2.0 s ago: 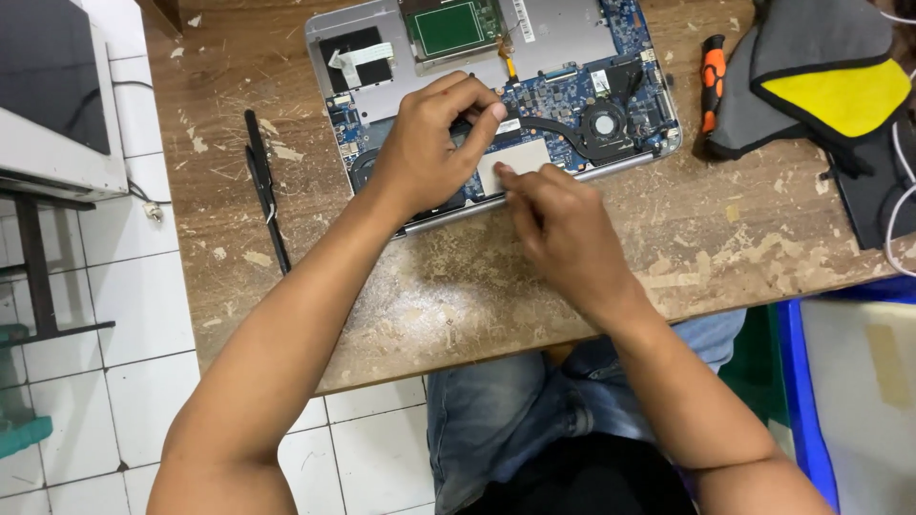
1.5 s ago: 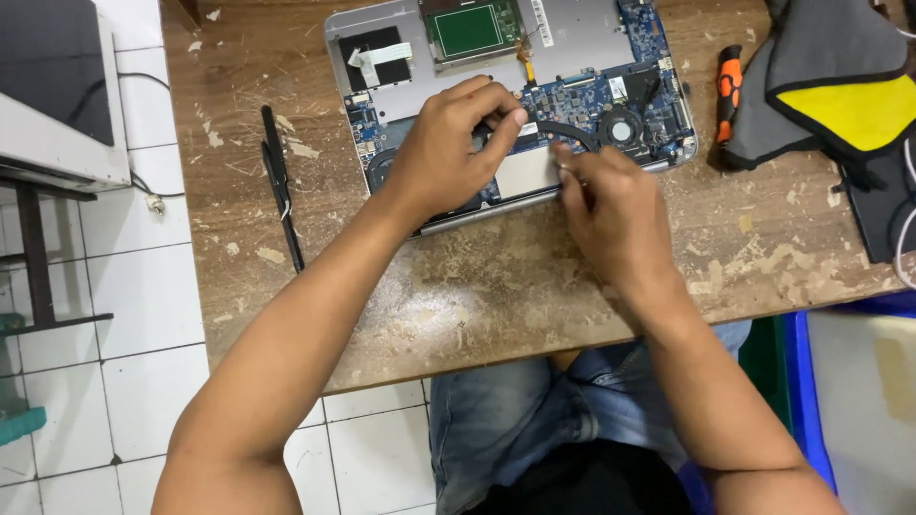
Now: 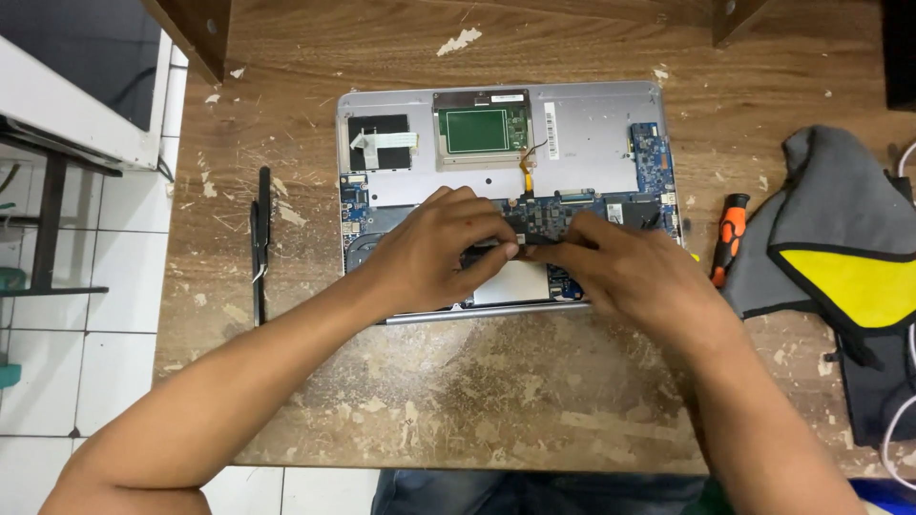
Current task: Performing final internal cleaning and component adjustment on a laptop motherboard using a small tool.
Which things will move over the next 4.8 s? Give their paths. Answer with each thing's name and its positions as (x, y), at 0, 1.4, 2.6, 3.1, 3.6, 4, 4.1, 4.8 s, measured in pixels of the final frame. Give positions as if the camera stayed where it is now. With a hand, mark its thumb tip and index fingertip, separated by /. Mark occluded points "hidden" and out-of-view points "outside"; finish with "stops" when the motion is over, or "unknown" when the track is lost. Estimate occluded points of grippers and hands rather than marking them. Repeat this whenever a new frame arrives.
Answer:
small yellow brush: (693, 257) (687, 300) (654, 328) (655, 329) (655, 330) (655, 329) (657, 329) (665, 330)
left hand: (512, 248)/(512, 251) (537, 303)/(534, 259) (542, 283)/(541, 257) (542, 281)/(541, 255) (537, 280)/(542, 260) (544, 280)/(543, 255) stops
right hand: (571, 264)/(546, 264) (586, 222)/(601, 213) (576, 298)/(599, 288) (574, 301)/(599, 288) (577, 301)/(602, 291) (572, 304)/(601, 294) (572, 303)/(605, 294) (572, 304)/(609, 298)

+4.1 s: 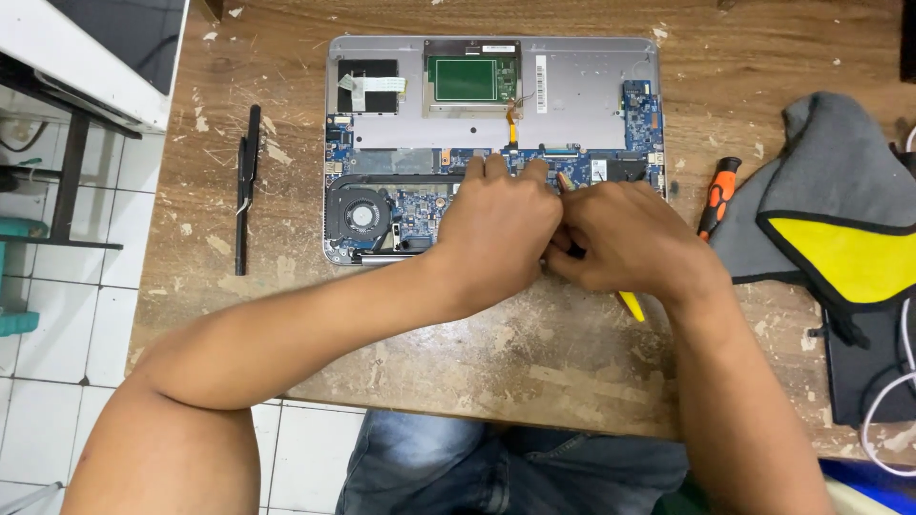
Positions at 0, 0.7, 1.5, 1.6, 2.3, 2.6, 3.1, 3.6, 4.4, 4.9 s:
small yellow brush: (624, 295) (632, 295) (635, 295) (636, 295) (634, 296) (635, 298) (634, 298) (629, 295) (590, 289) (591, 292)
left hand: (523, 234)/(524, 205) (523, 231)/(526, 199) (503, 237)/(514, 214) (504, 239)/(513, 212) (516, 245)/(523, 212) (521, 226)/(527, 201) (523, 234)/(526, 200) (518, 245)/(527, 195) (466, 244)/(487, 206) (457, 236)/(481, 213)
right hand: (545, 258)/(579, 255) (544, 259)/(583, 259) (551, 250)/(578, 254) (550, 249)/(577, 256) (549, 260)/(576, 256) (546, 261)/(574, 259) (549, 261)/(574, 260) (538, 261)/(562, 249) (520, 260)/(518, 209) (516, 252)/(518, 209)

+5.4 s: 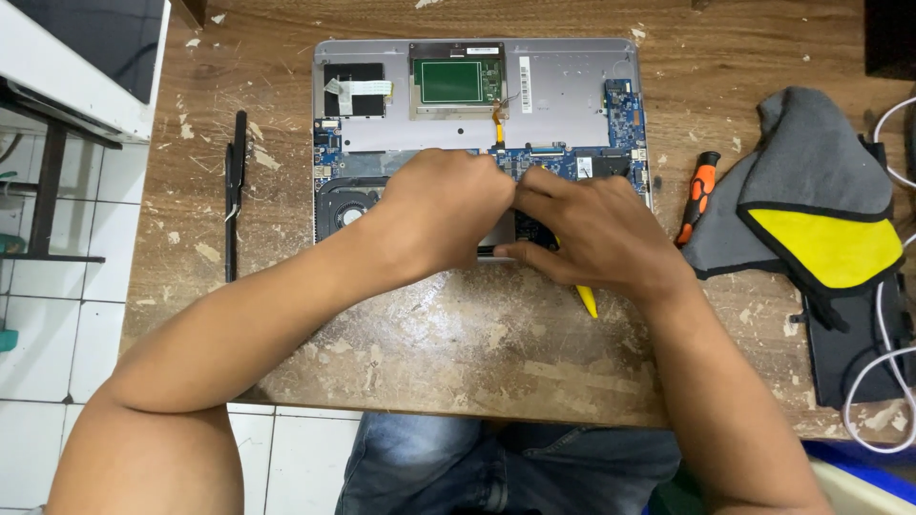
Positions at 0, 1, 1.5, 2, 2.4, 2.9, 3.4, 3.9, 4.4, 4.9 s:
silver metal shield plate: (501, 229) (512, 206) (513, 205) (514, 203) (514, 202) (512, 202) (518, 176) (516, 171) (524, 161) (527, 162)
small yellow brush: (582, 289) (562, 270) stops
left hand: (452, 235)/(477, 215) (486, 220)/(484, 225) (491, 223)/(485, 215) (497, 213)/(490, 204) (493, 210)/(496, 185) (492, 210)/(492, 186) (522, 187)/(535, 158) (526, 183)/(529, 166) (536, 180)/(535, 159) (537, 181)/(539, 155)
right hand: (505, 249)/(503, 204) (524, 214)/(523, 207) (519, 213)/(518, 206) (519, 211)/(521, 205) (520, 209)/(527, 209) (520, 212)/(532, 216) (523, 205)/(547, 220) (523, 202)/(548, 219) (526, 197)/(552, 217) (517, 197)/(545, 215)

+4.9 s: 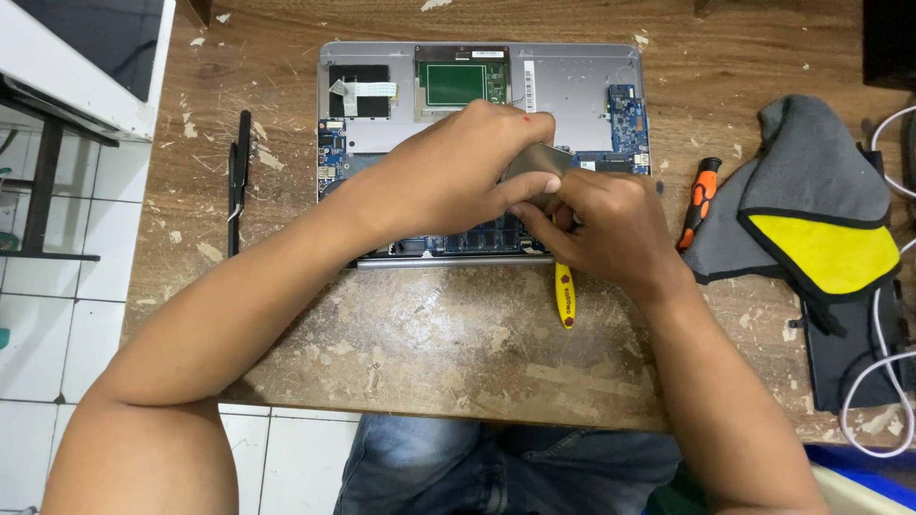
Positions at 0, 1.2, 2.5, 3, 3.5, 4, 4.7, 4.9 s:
silver metal shield plate: (534, 166) (462, 197) (468, 197) (469, 196) (472, 194) stops
small yellow brush: (563, 270) (558, 249) (515, 197) (526, 182) (533, 180) (525, 199) (527, 187) (527, 186)
left hand: (543, 185)/(546, 160) (481, 188)/(486, 174) (485, 214)/(494, 193) (485, 212)/(499, 186) (483, 211)/(500, 181) (484, 207)/(498, 182) (487, 212)/(500, 179) (489, 216)/(500, 180)
right hand: (522, 200)/(550, 219) (544, 203)/(575, 211) (532, 196)/(532, 199) (535, 181)/(547, 188) (533, 177)/(556, 186) (518, 194)/(538, 205) (520, 182)/(544, 199) (522, 181)/(545, 195)

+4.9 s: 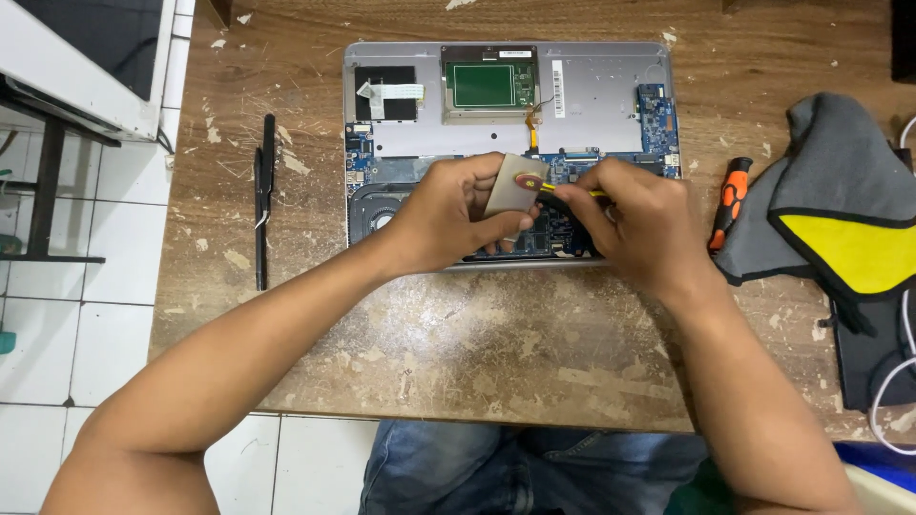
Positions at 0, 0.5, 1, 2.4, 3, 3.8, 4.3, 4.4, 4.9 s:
silver metal shield plate: (514, 193) (513, 192) (513, 191) (513, 192) (513, 193) (513, 189) (506, 173) (497, 162) (495, 171)
small yellow brush: (565, 190) (564, 189) (564, 187) (563, 188) (563, 188) (573, 178) (562, 202) (554, 208) (576, 221)
left hand: (529, 222)/(541, 186) (531, 222)/(542, 184) (533, 220)/(543, 184) (532, 219)/(544, 185) (531, 217)/(542, 184) (529, 218)/(541, 184) (518, 186)/(525, 162) (514, 167)/(524, 150) (510, 174)/(516, 158)
right hand: (560, 186)/(583, 200) (561, 185)/(584, 200) (561, 184)/(585, 200) (561, 185)/(585, 200) (562, 185)/(587, 200) (569, 176)/(600, 193) (552, 198)/(582, 217) (547, 207)/(572, 221) (563, 218)/(588, 225)

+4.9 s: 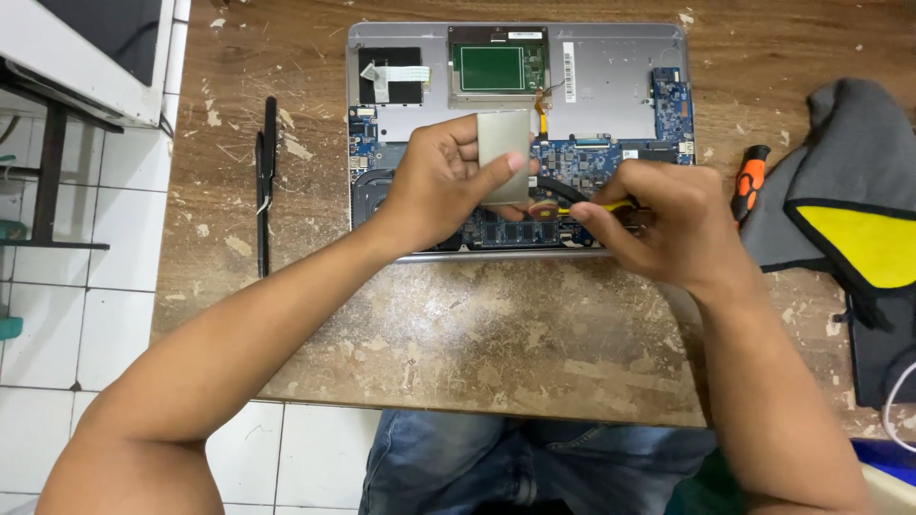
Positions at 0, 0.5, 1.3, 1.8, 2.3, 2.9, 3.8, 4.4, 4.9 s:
silver metal shield plate: (504, 156) (520, 177) (526, 203) (512, 170) (511, 177) (520, 166) (520, 166) (526, 176) (527, 163)
small yellow brush: (587, 209) (577, 191) (582, 185) (586, 176) (580, 185) (551, 216) (548, 222) (582, 185) (555, 204)
left hand: (520, 159)/(526, 143) (529, 200)/(541, 186) (521, 226)/(556, 210) (523, 194)/(534, 194) (500, 158)/(525, 189) (496, 156)/(518, 189) (497, 155)/(529, 182) (531, 172)/(534, 207) (504, 154)/(531, 191)
right hand: (574, 206)/(599, 214) (565, 189)/(595, 200) (567, 178)/(599, 193) (570, 173)/(610, 195) (562, 173)/(600, 204) (535, 215)/(564, 225) (531, 226)/(563, 224) (566, 179)/(598, 196) (535, 204)/(567, 215)

